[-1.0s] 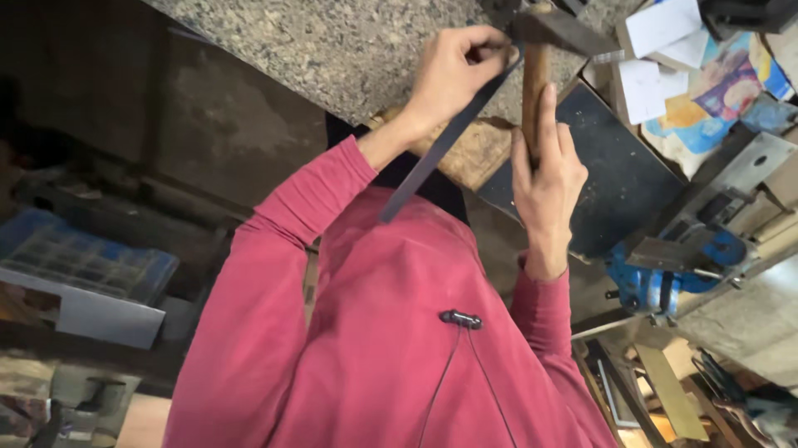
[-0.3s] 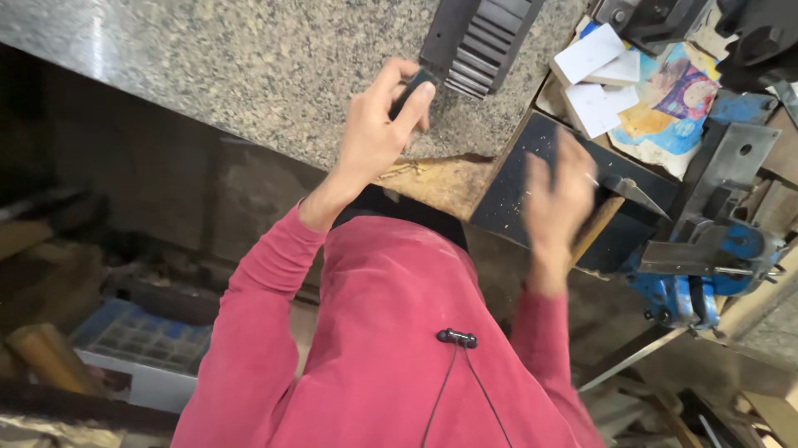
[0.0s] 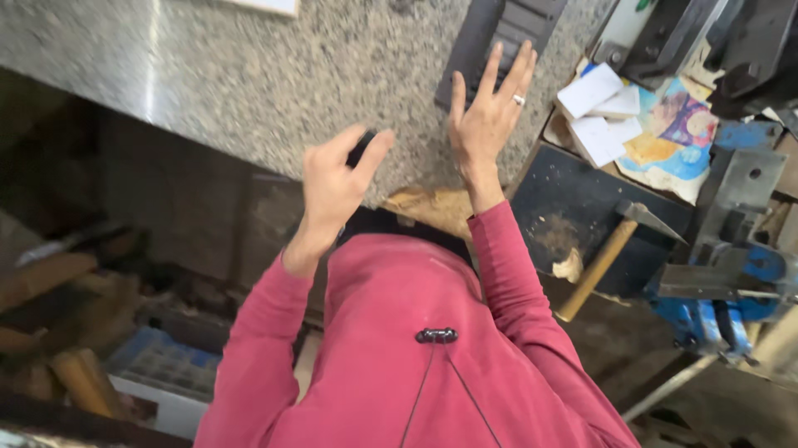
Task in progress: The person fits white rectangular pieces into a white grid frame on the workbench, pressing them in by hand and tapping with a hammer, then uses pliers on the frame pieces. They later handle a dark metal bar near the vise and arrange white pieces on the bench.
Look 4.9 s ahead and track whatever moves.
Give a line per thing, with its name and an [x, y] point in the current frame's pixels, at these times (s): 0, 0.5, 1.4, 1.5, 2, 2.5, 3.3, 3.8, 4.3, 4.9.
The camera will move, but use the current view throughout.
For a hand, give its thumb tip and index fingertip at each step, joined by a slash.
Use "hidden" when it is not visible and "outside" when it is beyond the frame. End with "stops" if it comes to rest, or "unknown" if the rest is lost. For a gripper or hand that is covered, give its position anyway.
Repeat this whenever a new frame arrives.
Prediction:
dark metal strip: [357, 152] [299, 156] [400, 252] [382, 258] [319, 209] [288, 162] [269, 152] [274, 147] [262, 133] [240, 115]
black slotted metal block: [505, 44] hidden hidden hidden outside stops
bunch of white rectangular pieces: [601, 112] [601, 112] [601, 112] [601, 112] [594, 109] [515, 79] [462, 53] stops
left hand: [387, 135]/[370, 148] [326, 119]/[332, 141] [467, 208]/[460, 196] [440, 206]/[433, 196] [385, 150]/[377, 144] [362, 112]/[356, 107] [339, 109]/[333, 104] [344, 106]/[339, 103] [332, 82]/[327, 81] [308, 54]/[298, 84]

